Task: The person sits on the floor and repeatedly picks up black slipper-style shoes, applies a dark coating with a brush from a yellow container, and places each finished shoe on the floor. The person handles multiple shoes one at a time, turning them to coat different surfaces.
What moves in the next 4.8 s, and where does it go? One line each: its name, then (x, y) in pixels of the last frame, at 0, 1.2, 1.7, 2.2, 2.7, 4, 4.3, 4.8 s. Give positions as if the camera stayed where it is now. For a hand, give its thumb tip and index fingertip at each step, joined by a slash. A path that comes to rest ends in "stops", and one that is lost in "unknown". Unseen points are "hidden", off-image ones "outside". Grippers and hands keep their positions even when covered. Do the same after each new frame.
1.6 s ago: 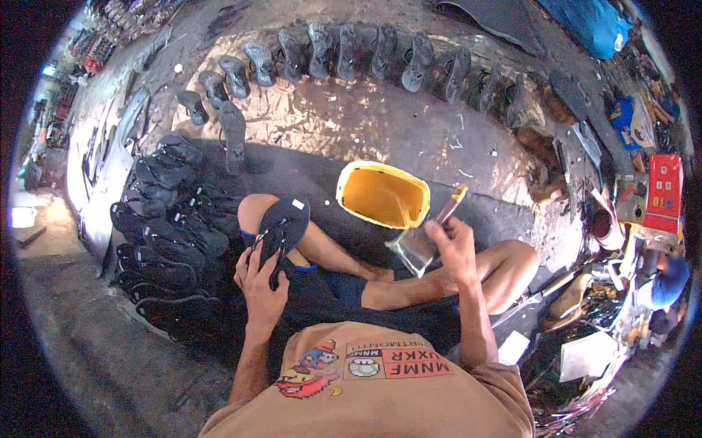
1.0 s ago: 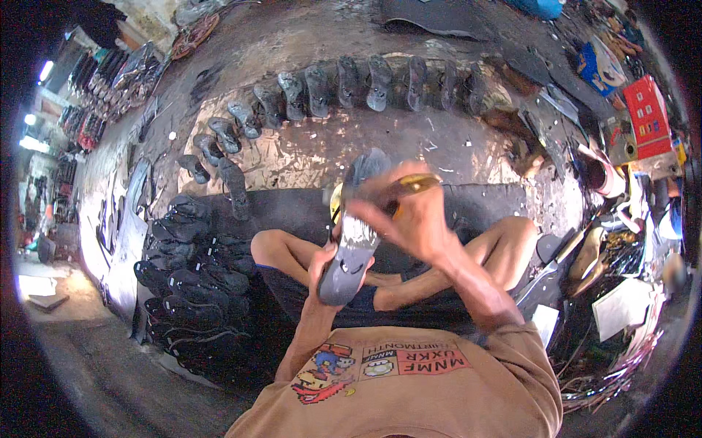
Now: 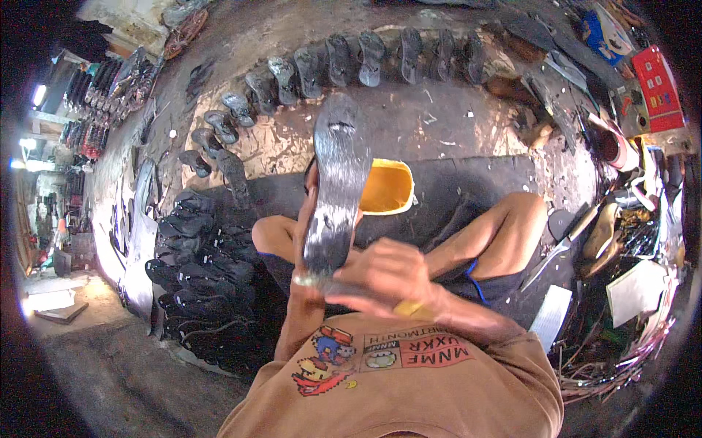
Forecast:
wide paintbrush with yellow-tipped handle: (360, 296) (455, 76) (486, 150) (461, 159) (432, 165) (415, 152) (427, 88) (386, 166)
black flip-flop slipper: (336, 188) (367, 205) (256, 150) (250, 163) stops
black flip-flop slipper: hidden hidden hidden hidden (208, 246) (344, 220) (356, 231) (343, 185)
left hand: (308, 200)/(324, 175) (334, 240)/(355, 199) (251, 167)/(248, 159) (194, 216)/(184, 221) (212, 259)/(212, 250) (305, 248)/(340, 227) (310, 252)/(338, 228) (312, 192)/(329, 169)
right hand: (343, 272)/(344, 253) (411, 94)/(429, 92) (455, 148)/(470, 140) (441, 165)/(456, 163) (425, 162)/(430, 158) (376, 169)/(386, 156) (393, 118)/(410, 107) (346, 211)/(353, 198)

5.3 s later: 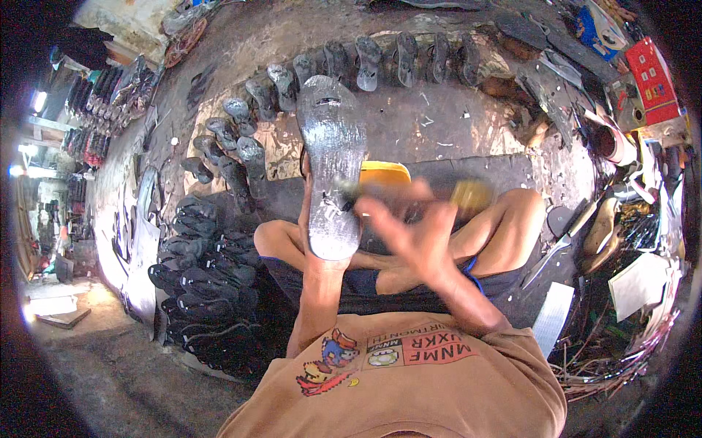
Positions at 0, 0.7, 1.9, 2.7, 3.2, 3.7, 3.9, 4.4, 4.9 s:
wide paintbrush with yellow-tipped handle: (408, 197) (401, 82) (388, 189) (439, 147) (382, 182) (451, 104) (428, 106) (437, 168) (421, 163)
black flip-flop slipper: (333, 166) (364, 211) (278, 154) stops
black flip-flop slipper: hidden hidden (193, 211) (290, 238) (346, 220) (352, 216) (356, 222) (340, 215) (346, 187)
left hand: (313, 191)/(326, 173) (319, 239)/(347, 206) (196, 220)/(192, 232) (296, 259)/(297, 240) (316, 241)/(349, 224) (305, 248)/(343, 229) (306, 251)/(346, 236) (299, 249)/(324, 230) (321, 194)/(332, 164)
right hand: (353, 235)/(364, 218) (372, 121)/(392, 109) (391, 194)/(393, 186) (453, 127)/(438, 129) (359, 166)/(368, 152) (397, 137)/(411, 123) (398, 136)/(413, 120) (391, 172)/(413, 154) (357, 205)/(367, 191)

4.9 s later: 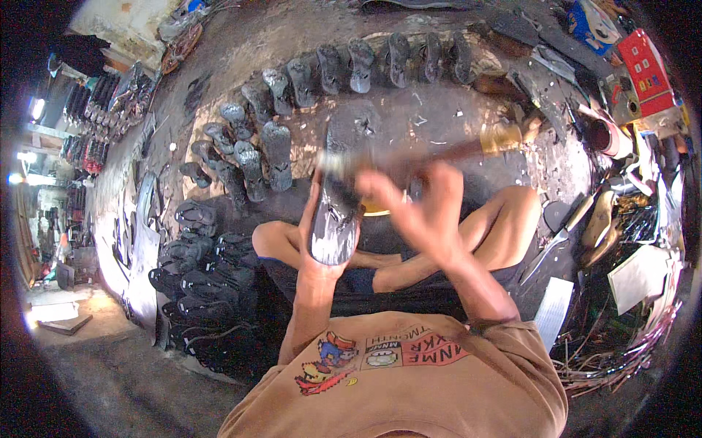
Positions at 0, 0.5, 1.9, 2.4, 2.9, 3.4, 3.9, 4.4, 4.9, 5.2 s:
wide paintbrush with yellow-tipped handle: (417, 160) (406, 183) (466, 169) (407, 178) (438, 159) (363, 128) (392, 151) (375, 228) (362, 243) (349, 298)
black flip-flop slipper: (343, 184) (344, 172) (311, 138) stops
black flip-flop slipper: hidden hidden hidden (192, 225) (270, 239) (339, 218) (336, 222) (339, 181) (324, 173) (330, 159)
left hand: (320, 191)/(331, 163) (313, 178)/(327, 147) (258, 166)/(255, 167) (183, 220)/(183, 229) (290, 277)/(285, 260) (314, 239)/(344, 225) (293, 247)/(328, 226) (315, 200)/(331, 179) (317, 188)/(326, 159) (324, 186)/(329, 160)
right hand: (354, 201)/(364, 189) (363, 194)/(378, 182) (446, 165)/(458, 167) (408, 176)/(413, 169) (450, 143)/(439, 146) (337, 166)/(345, 148) (370, 147)/(385, 130) (343, 244)/(349, 229) (340, 229)/(351, 213) (364, 276)/(355, 251)

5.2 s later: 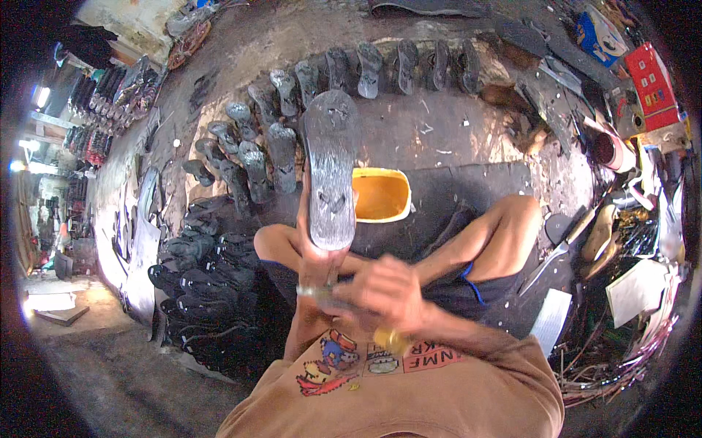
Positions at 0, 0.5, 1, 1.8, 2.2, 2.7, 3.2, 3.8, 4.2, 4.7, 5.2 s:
wide paintbrush with yellow-tipped handle: (349, 307) (461, 137) (462, 147) (436, 170) (437, 170) (355, 173) (405, 200) (353, 299) (416, 209) (390, 274) (463, 144)
black flip-flop slipper: (331, 170) (281, 129) (347, 135) (345, 128) stops
black flip-flop slipper: hidden hidden hidden (195, 224) (273, 255) (334, 235) (341, 215) (348, 196) (342, 180) (348, 171) (323, 139)
left hand: (324, 195)/(329, 169) (268, 157)/(283, 142) (339, 145)/(339, 142) (201, 231)/(191, 233) (295, 293)/(287, 272) (310, 242)/(340, 230) (303, 239)/(335, 228) (325, 217)/(338, 189) (315, 180)/(326, 155) (311, 190)/(331, 170) (287, 170)/(296, 143)
right hand: (364, 285)/(355, 260) (429, 137)/(443, 142) (455, 143)/(453, 147) (434, 164)/(439, 164) (450, 151)/(437, 158) (345, 188)/(352, 170) (373, 207)/(384, 195) (357, 259)/(358, 242) (359, 223)/(367, 214) (360, 277)/(366, 256) (439, 143)/(451, 148)

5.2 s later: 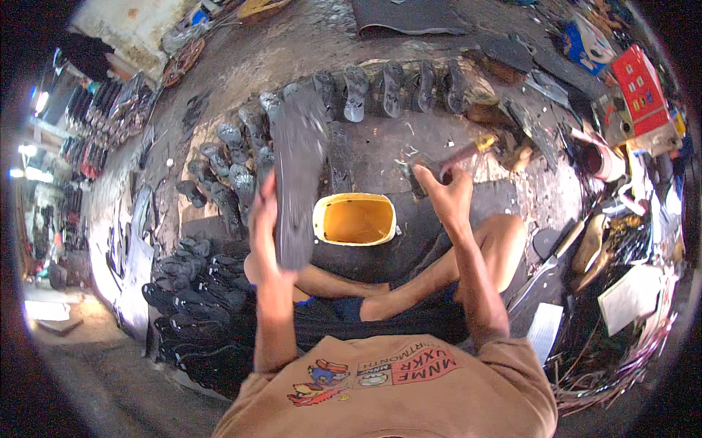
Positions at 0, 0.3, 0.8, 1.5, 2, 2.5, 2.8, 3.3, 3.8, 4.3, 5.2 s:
wide paintbrush with yellow-tipped handle: (444, 166) (463, 166) (478, 177) (421, 187) (420, 181) (388, 169) (335, 169) (378, 186) (375, 258) (388, 233) (503, 162)
black flip-flop slipper: (297, 175) (354, 139) (367, 146) stops
black flip-flop slipper: hidden hidden hidden (145, 315) (280, 281) (283, 246) (327, 259) (316, 247) (320, 215) (311, 206) (399, 130)
left hand: (269, 200)/(279, 172) (345, 147)/(344, 140) (231, 213)/(230, 212) (137, 307)/(134, 310) (284, 311)/(279, 305) (276, 259)/(297, 242) (301, 272)/(327, 250) (289, 279)/(323, 255) (309, 232)/(315, 206) (296, 227)/(299, 197) (387, 143)/(386, 135)
right hand: (420, 167)/(433, 171) (437, 164)/(446, 167) (462, 173)/(472, 169) (412, 187)/(416, 182) (434, 164)/(425, 167) (391, 160)/(383, 158) (316, 201)/(326, 182) (349, 198)/(367, 183) (334, 263)/(340, 254) (353, 243)/(358, 228) (478, 154)/(484, 155)

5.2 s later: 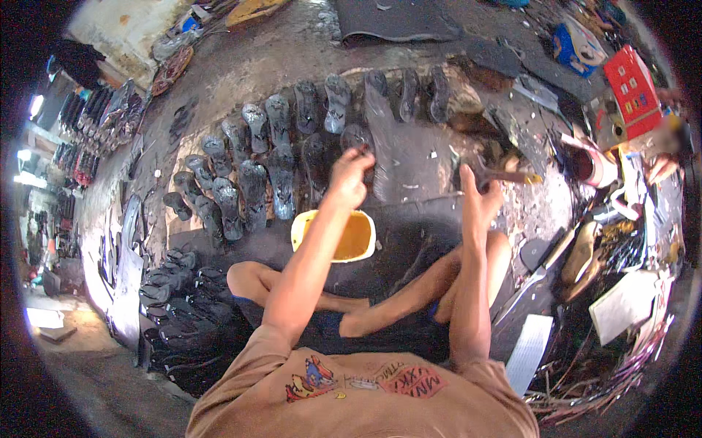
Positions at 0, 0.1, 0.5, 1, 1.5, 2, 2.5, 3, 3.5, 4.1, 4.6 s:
wide paintbrush with yellow-tipped handle: (491, 175) (499, 176) (496, 184) (357, 232) (385, 254) (359, 193) (355, 229) (332, 204) (347, 248) (352, 258) (299, 358)
black flip-flop slipper: (382, 142) (397, 155) (383, 161) stops
black flip-flop slipper: hidden hidden hidden (156, 295) (256, 294) (298, 252) (302, 257) (317, 272) (288, 231) (290, 215) (292, 204)
left hand: (370, 156)/(370, 146) (384, 162)/(378, 152) (261, 198)/(265, 187) (148, 290)/(150, 301) (255, 324)/(248, 310) (272, 275)/(299, 261) (271, 281)/(304, 277) (278, 290)/(303, 266) (285, 251)/(283, 219) (272, 233)/(277, 209) (279, 219)/(276, 187)
right hand: (465, 168)/(471, 168) (472, 166)/(477, 165) (484, 174)/(493, 173) (355, 234)/(359, 227) (391, 237)/(398, 233) (340, 213)/(351, 196) (318, 239)/(330, 227) (314, 205)/(336, 187) (300, 271)/(306, 257) (306, 279)/(319, 269) (297, 341)/(296, 322)

